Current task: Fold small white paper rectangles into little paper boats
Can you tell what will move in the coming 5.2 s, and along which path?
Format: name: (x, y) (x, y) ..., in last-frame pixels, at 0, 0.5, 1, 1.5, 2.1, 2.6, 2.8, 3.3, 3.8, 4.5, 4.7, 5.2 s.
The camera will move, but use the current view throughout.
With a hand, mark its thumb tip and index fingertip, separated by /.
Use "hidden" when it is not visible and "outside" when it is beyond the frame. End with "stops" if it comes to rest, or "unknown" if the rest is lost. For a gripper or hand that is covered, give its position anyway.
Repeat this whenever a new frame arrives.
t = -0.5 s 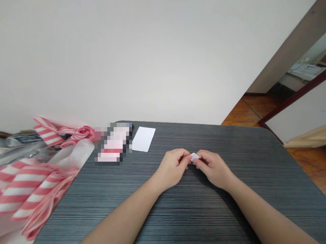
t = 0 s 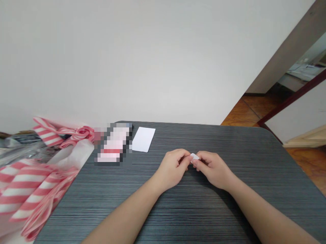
left hand: (192, 157)/(192, 166) (192, 158)/(192, 165) (191, 157)/(191, 165) (191, 156)/(191, 164) (190, 156)/(192, 164) (186, 150)/(188, 151) (185, 148)/(186, 150) (188, 151)/(188, 153) (188, 151)/(189, 153) (193, 158)/(192, 160) (194, 158)/(192, 160) (193, 160)/(193, 166)
right hand: (193, 161)/(198, 169) (193, 162)/(197, 170) (191, 163)/(197, 170) (192, 163)/(195, 169) (197, 157)/(195, 161) (201, 154)/(199, 153) (202, 153)/(200, 153) (197, 160)/(196, 154) (199, 156)/(198, 157) (195, 161)/(193, 159) (196, 159)/(196, 164) (195, 159)/(196, 164)

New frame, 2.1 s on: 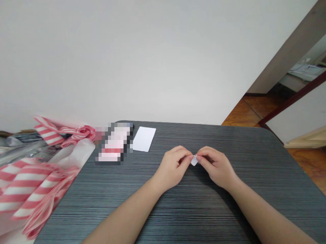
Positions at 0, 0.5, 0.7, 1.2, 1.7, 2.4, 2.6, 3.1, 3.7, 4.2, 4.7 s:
small white paper boat: (194, 161) (193, 153) (193, 151) (195, 155) (195, 153) (194, 156) stops
left hand: (191, 156)/(193, 164) (187, 150)/(189, 151) (186, 148)/(187, 150) (188, 151)/(189, 153) (189, 151)/(190, 153) (194, 158)/(193, 160) (195, 158)/(193, 160) (194, 160)/(194, 166) (195, 162)/(193, 170) (194, 159)/(193, 169) (191, 156)/(190, 167)
right hand: (198, 157)/(196, 161) (202, 154)/(200, 153) (203, 153)/(201, 153) (197, 160)/(197, 154) (200, 156)/(199, 157) (196, 161)/(194, 159) (197, 159)/(197, 164) (196, 160)/(196, 164) (196, 161)/(196, 168) (196, 160)/(197, 168) (197, 158)/(199, 166)

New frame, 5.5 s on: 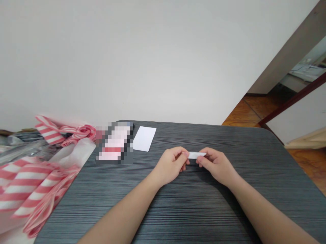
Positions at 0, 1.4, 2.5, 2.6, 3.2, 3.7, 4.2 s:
left hand: (190, 154)/(188, 162) (192, 158)/(190, 167) (190, 154)/(191, 151) (191, 155)/(193, 151) (194, 160)/(197, 159) (195, 160)/(198, 161) (193, 160)/(196, 157)

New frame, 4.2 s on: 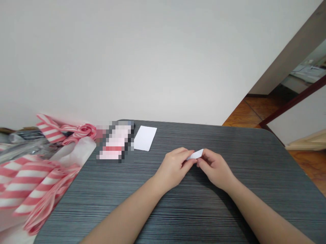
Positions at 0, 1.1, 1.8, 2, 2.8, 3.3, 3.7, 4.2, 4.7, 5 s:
small white paper boat: (196, 155) (197, 156) (197, 151) (196, 153) (195, 151) (194, 152) (209, 137) (228, 134) stops
left hand: (195, 160)/(198, 157) (195, 161)/(198, 155) (188, 152)/(192, 155) (188, 153)/(192, 153) (186, 151)/(189, 152) (186, 151)/(189, 152) (182, 149)/(184, 144) (165, 137)/(165, 132) (157, 138)/(148, 131) (156, 139)/(147, 131)
right hand: (197, 159)/(193, 160) (198, 160)/(197, 163) (199, 158)/(195, 157) (203, 154)/(197, 152) (203, 154)/(198, 150) (202, 154)/(197, 153) (218, 141)/(214, 139) (236, 138)/(233, 137) stops

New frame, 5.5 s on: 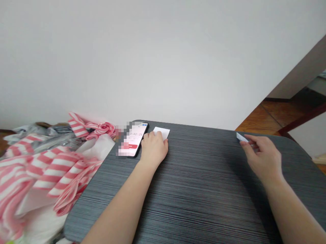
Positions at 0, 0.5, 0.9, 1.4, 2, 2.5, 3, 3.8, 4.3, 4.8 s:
white paper rectangle: (162, 134) (162, 134) (160, 133) (160, 133) (160, 132) (194, 144) (207, 153) (212, 168) (208, 157) (207, 156)
left hand: (166, 140)/(160, 138) (166, 139)/(161, 142) (162, 138)/(160, 142) (161, 138)/(159, 141) (162, 137)/(160, 139) (190, 149)/(193, 150) (210, 170)/(206, 170) (204, 160)/(203, 165) (200, 154)/(199, 158) (198, 153)/(198, 153)
right hand: (244, 142)/(244, 136) (223, 154)/(221, 152) (224, 154)/(221, 152) (224, 154)/(221, 152) (224, 154)/(221, 152) (223, 153)/(220, 152) (216, 156)/(216, 153) (220, 154)/(215, 150) (217, 156)/(213, 151) (216, 158)/(211, 153)

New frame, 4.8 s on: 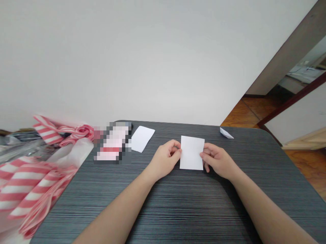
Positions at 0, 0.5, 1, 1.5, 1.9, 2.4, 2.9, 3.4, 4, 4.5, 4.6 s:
white paper rectangle: (192, 153) (192, 157) (192, 155) (193, 152) (192, 151) (192, 151) (193, 150) (194, 151) (200, 171) stops
left hand: (182, 151)/(182, 151) (180, 149)/(187, 151) (186, 153)/(186, 142) (186, 152)/(185, 149) (185, 151)/(185, 147) (186, 151)/(185, 146) (186, 151)/(186, 147) (186, 153)/(186, 162) (193, 168)/(190, 177) stops
right hand: (199, 154)/(194, 150) (203, 153)/(196, 152) (200, 154)/(196, 150) (201, 153)/(198, 143) (197, 155)/(195, 148) (198, 155)/(195, 148) (198, 153)/(196, 146) (199, 153)/(196, 146) (195, 162)/(193, 164) (196, 160)/(195, 166) (195, 160)/(195, 166)

